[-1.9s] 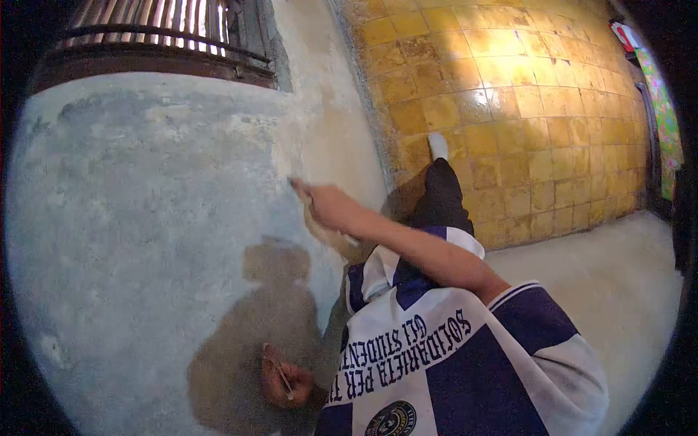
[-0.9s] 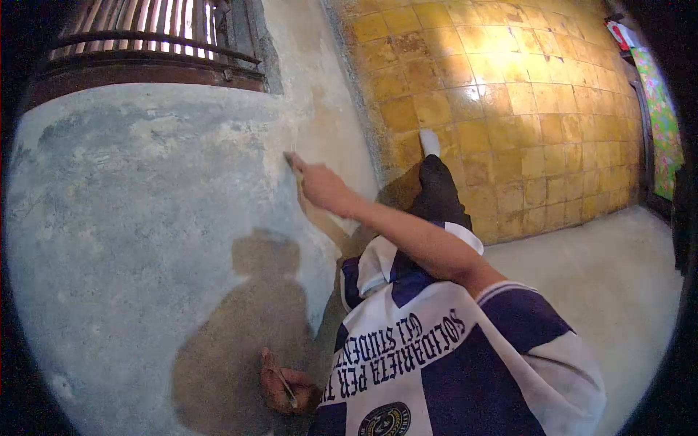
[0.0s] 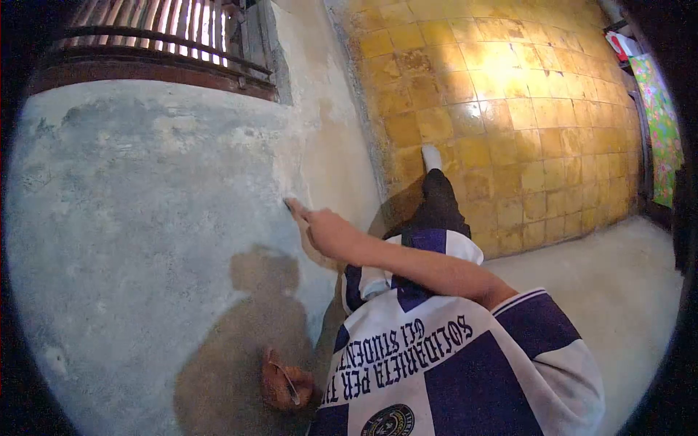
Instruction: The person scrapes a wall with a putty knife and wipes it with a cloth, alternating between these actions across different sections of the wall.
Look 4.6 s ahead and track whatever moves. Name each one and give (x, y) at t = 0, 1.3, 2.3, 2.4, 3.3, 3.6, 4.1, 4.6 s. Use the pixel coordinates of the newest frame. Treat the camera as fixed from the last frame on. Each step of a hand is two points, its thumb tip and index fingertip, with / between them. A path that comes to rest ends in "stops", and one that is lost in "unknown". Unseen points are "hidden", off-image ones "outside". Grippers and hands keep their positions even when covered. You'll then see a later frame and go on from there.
putty knife with black handle: (305, 219) (300, 222) (314, 210) (315, 209) (310, 185) (348, 188) (346, 181) (318, 197)
folded pale gray cloth: (287, 383) (283, 365) (289, 382) (289, 383) (259, 351) (262, 340) (260, 341) (253, 324)
left hand: (286, 365)/(270, 355) (282, 355)/(271, 351) (281, 366)/(269, 360) (280, 365)/(267, 359) (257, 340)/(245, 330) (256, 331)/(253, 325) (261, 331)/(259, 325) (252, 319)/(244, 310)
right hand: (314, 221)/(293, 193) (291, 219)/(284, 197) (300, 195)/(293, 182) (300, 199)/(292, 186) (295, 171)/(294, 175) (334, 180)/(337, 185) (342, 186)/(341, 180) (316, 215)/(311, 188)

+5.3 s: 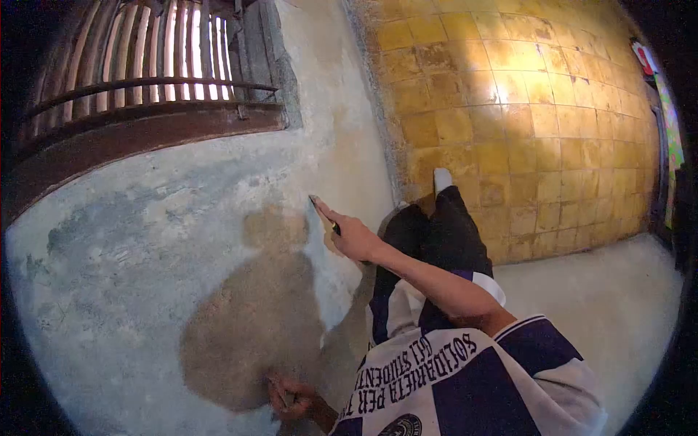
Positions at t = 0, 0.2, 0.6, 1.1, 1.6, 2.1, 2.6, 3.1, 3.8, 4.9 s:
putty knife with black handle: (328, 219) (325, 232) (322, 227) (325, 241) (325, 222) (328, 238) (329, 220) (320, 251) (317, 248) (313, 239)
folded pale gray cloth: (281, 395) (284, 394) (286, 399) (285, 390) (287, 388) (289, 388) (289, 388) (287, 383) (280, 369) (284, 373)
left hand: (282, 380)/(265, 385) (286, 385)/(274, 389) (289, 388)/(277, 389) (287, 386)/(275, 385) (291, 382)/(277, 381) (290, 381)/(278, 381) (289, 381)/(279, 380) (289, 375)/(277, 377) (284, 366)/(273, 364) (286, 366)/(272, 364)
right hand: (335, 238)/(320, 199) (334, 247)/(316, 207) (334, 244)/(313, 207) (335, 253)/(311, 215) (332, 239)/(310, 202) (336, 250)/(313, 216) (334, 239)/(313, 201) (327, 268)/(307, 223) (324, 260)/(304, 221) (320, 248)/(301, 208)

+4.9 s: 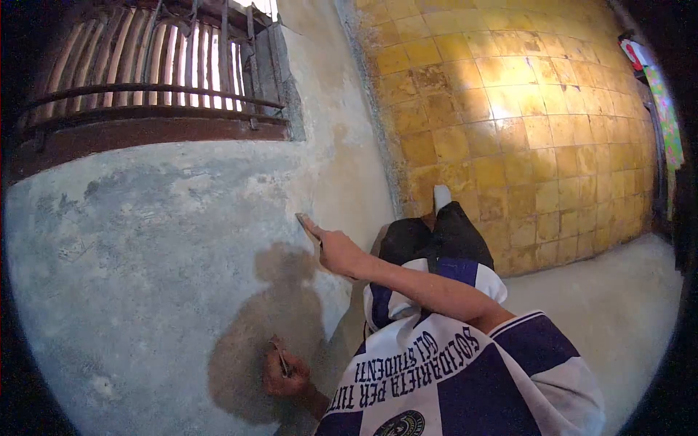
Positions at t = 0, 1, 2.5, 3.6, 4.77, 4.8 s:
putty knife with black handle: (316, 238) (329, 242) (356, 230) (465, 226) (384, 143) (388, 148)
folded pale gray cloth: (282, 361) (292, 371) (285, 349) (417, 340) (540, 195) (541, 184)
left hand: (285, 354)/(271, 351) (294, 365)/(285, 362) (285, 347)/(276, 342) (421, 341)/(412, 335) (542, 202)/(538, 207) (542, 191)/(537, 196)
right hand: (322, 247)/(306, 208) (323, 235)/(317, 216) (358, 237)/(361, 222) (438, 218)/(451, 217) (417, 161)/(398, 154) (417, 160)/(399, 156)

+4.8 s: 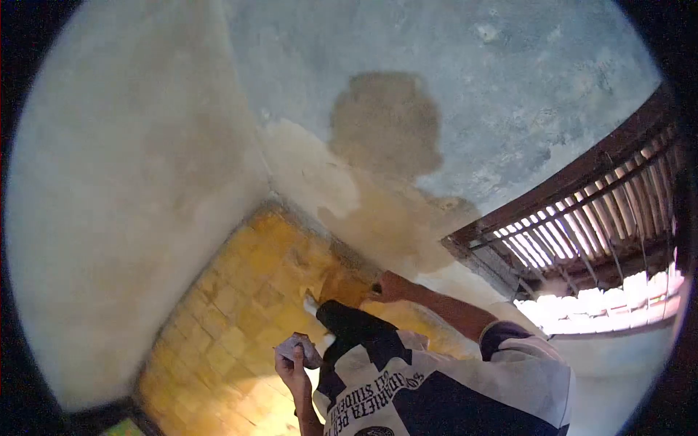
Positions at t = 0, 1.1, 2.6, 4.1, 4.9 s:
putty knife with black handle: (387, 287) (359, 234) (360, 228) (361, 218) (368, 226)
folded pale gray cloth: (299, 350) (379, 326) (379, 324) (390, 325) (392, 327)
left hand: (297, 347)/(293, 342) (374, 324)/(375, 321) (373, 324)/(374, 320) (383, 324)/(384, 320) (384, 325)/(385, 322)
right hand: (366, 295)/(377, 287) (350, 238)/(361, 230) (352, 231)/(363, 226) (354, 227)/(365, 221) (357, 236)/(370, 228)

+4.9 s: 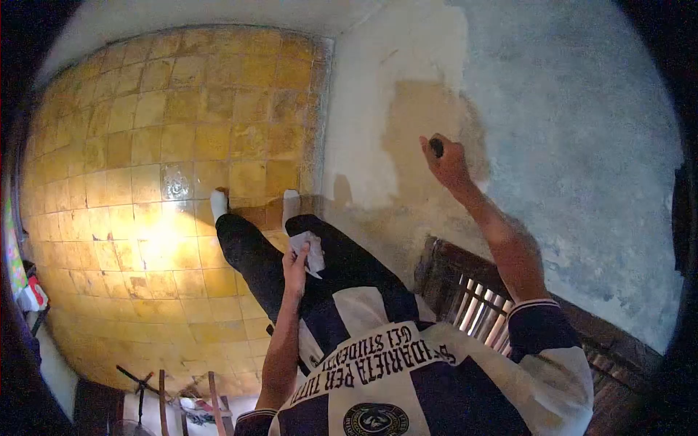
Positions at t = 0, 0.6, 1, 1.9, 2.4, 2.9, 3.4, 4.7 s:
putty knife with black handle: (437, 146) (429, 140) (421, 146) (424, 138) (425, 137) (418, 134) (416, 138) (425, 139)
right hand: (418, 139)/(432, 150) (413, 135)/(427, 146) (409, 139)/(422, 147) (406, 133)/(421, 142) (410, 132)/(425, 141) (404, 131)/(418, 137) (401, 133)/(413, 139) (409, 131)/(422, 141)

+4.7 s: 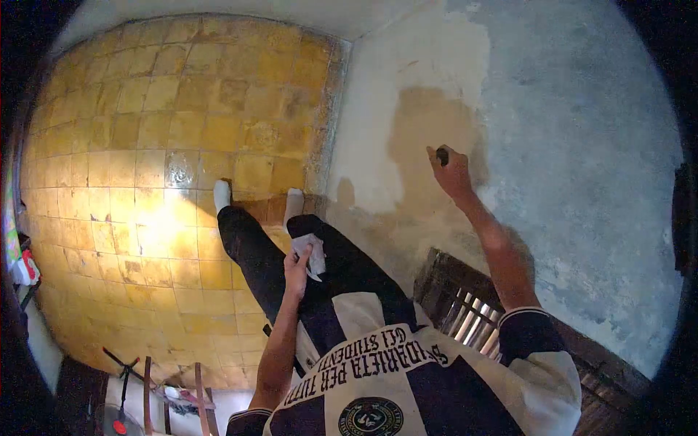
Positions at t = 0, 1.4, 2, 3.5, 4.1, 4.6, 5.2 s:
putty knife with black handle: (442, 155) (433, 151) (427, 149) (383, 260) (439, 171) (424, 197) (432, 176)
folded pale gray cloth: (311, 255) (305, 256) (304, 255) (198, 178) (220, 175) (211, 186) (189, 185)
left hand: (308, 246)/(312, 243) (303, 247)/(308, 244) (303, 245)/(307, 242) (199, 168)/(205, 166) (224, 164)/(227, 157) (210, 170)/(216, 166) (187, 173)/(195, 167)
right hand: (427, 146)/(438, 156) (421, 139)/(433, 150) (417, 141)/(428, 150) (366, 234)/(375, 227) (434, 154)/(439, 146) (403, 178)/(406, 173) (411, 151)/(412, 158)

